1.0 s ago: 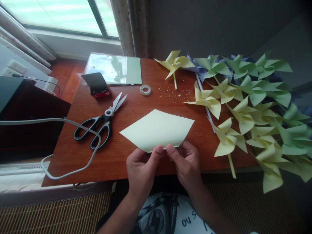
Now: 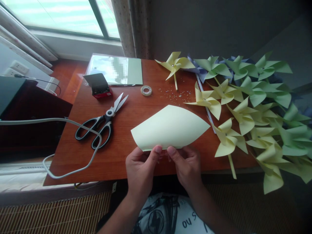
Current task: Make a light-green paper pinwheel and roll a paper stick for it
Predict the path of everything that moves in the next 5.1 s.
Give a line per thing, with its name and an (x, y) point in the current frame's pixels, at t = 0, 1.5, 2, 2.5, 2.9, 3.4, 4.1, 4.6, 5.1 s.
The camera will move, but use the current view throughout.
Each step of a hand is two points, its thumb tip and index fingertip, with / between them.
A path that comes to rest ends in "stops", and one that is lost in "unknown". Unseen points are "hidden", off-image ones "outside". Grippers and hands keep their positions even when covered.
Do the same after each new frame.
light-green craft paper: (168, 127) (156, 130) (159, 127) (161, 122) (156, 117) (153, 120) (162, 116) (166, 117) (160, 113)
left hand: (160, 147)/(159, 146) (155, 145)/(152, 144) (153, 144)/(149, 141) (158, 146)/(153, 143) (158, 144)/(152, 146) (155, 139)/(149, 141) (155, 140)/(150, 139) (156, 136)/(151, 138) (154, 131)/(150, 140)
right hand: (167, 148)/(167, 146) (168, 142)/(163, 142) (165, 145)/(163, 142) (167, 144)/(166, 146) (165, 143)/(166, 146) (166, 142)/(167, 141) (169, 138)/(170, 141) (175, 134)/(175, 139) (174, 131)/(173, 137)

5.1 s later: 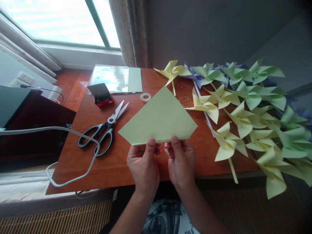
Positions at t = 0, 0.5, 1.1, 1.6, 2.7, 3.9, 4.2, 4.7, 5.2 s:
left hand: (155, 138)/(150, 145) (156, 136)/(147, 134) (152, 133)/(145, 135) (151, 133)/(143, 133) (147, 134)/(143, 136) (154, 135)/(148, 134) stops
right hand: (174, 136)/(173, 142) (174, 131)/(174, 136) (173, 133)/(178, 131) (174, 130)/(178, 131) (178, 129)/(179, 132) (171, 135)/(174, 134) stops

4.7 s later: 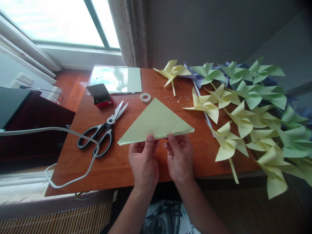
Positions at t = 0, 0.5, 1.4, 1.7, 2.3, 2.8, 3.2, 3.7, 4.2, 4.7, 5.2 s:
light-green craft paper: (156, 123) (156, 123) (158, 125) (156, 125) (154, 124) (156, 124) (163, 123) (165, 122) (157, 125) (160, 127) (158, 129)
left hand: (153, 135)/(146, 135) (153, 135)/(145, 134) (158, 139)/(150, 137) (156, 138)/(148, 136) (153, 136)/(146, 136) (156, 136)/(148, 134) (140, 134)/(133, 138) (154, 137)/(148, 134) stops
right hand: (169, 134)/(173, 134) (169, 134)/(173, 134) (172, 133)/(176, 133) (171, 134)/(174, 133) (190, 131)/(193, 130) (168, 133)/(170, 133) (174, 131)/(176, 132) (175, 130)/(177, 132) (168, 135)/(170, 133) (170, 135)/(172, 135) (168, 135)/(170, 135)

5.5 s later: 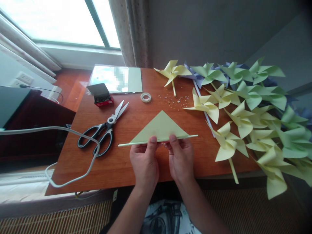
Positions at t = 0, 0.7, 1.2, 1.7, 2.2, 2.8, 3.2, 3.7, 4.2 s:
light-green craft paper: (160, 130) (160, 131) (163, 132) (163, 133) (161, 136) (161, 136) (163, 140) (162, 141) (164, 143)
left hand: (155, 136)/(151, 134) (158, 135)/(151, 133) (163, 137)/(157, 135) (165, 139)/(156, 139) (162, 138)/(155, 142) (161, 139)/(154, 140) (165, 141)/(160, 142) (162, 140)/(157, 144) (163, 144)/(158, 145)
right hand: (171, 134)/(171, 135) (166, 137)/(168, 136) (168, 134)/(169, 135) (169, 135)/(168, 137) (166, 138)/(166, 141) (166, 139)/(166, 139) (169, 136)/(169, 142) (166, 140)/(166, 142) (168, 139)/(169, 147)

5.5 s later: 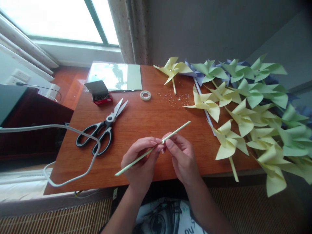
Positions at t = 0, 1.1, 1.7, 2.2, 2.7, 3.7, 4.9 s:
light-green craft paper: (159, 144) (164, 147) (160, 139) (153, 133) (134, 128) (147, 130) (149, 131)
small roll of clear tape: (145, 96) (145, 96) (145, 96) (145, 96) (141, 97) (154, 134) (154, 141)
left hand: (163, 146)/(157, 146) (167, 152)/(167, 162) (161, 142)/(162, 155) (152, 136)/(155, 148) (136, 130)/(140, 141) (148, 133)/(151, 144) (150, 133)/(155, 142)
right hand: (166, 141)/(163, 144) (165, 147)/(167, 151) (161, 141)/(163, 145) (161, 127)/(158, 126) (143, 101)/(144, 100) (157, 143)/(158, 138) (159, 146)/(162, 146)

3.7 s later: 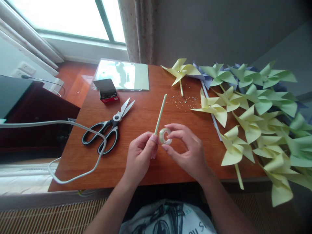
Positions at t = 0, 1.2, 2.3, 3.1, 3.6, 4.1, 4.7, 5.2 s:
light-green craft paper: (156, 132) (157, 133) (163, 136) (156, 132) (159, 135) (162, 137) (165, 140) (166, 140)
small roll of clear tape: (165, 136) (165, 144) (167, 148) (163, 145) (176, 141) (174, 140) stops
left hand: (156, 135)/(159, 146) (158, 135)/(163, 144) (165, 140)/(166, 150) (157, 134)/(159, 146) (160, 137)/(163, 146) (163, 139)/(166, 148) (168, 143)/(168, 150) (168, 143)/(169, 149)
right hand: (165, 145)/(167, 140) (167, 148)/(171, 149) (174, 150)/(171, 154) (169, 151)/(166, 150) (181, 148)/(180, 147) (176, 146)/(175, 146) (174, 144)/(177, 154) (172, 144)/(177, 155)

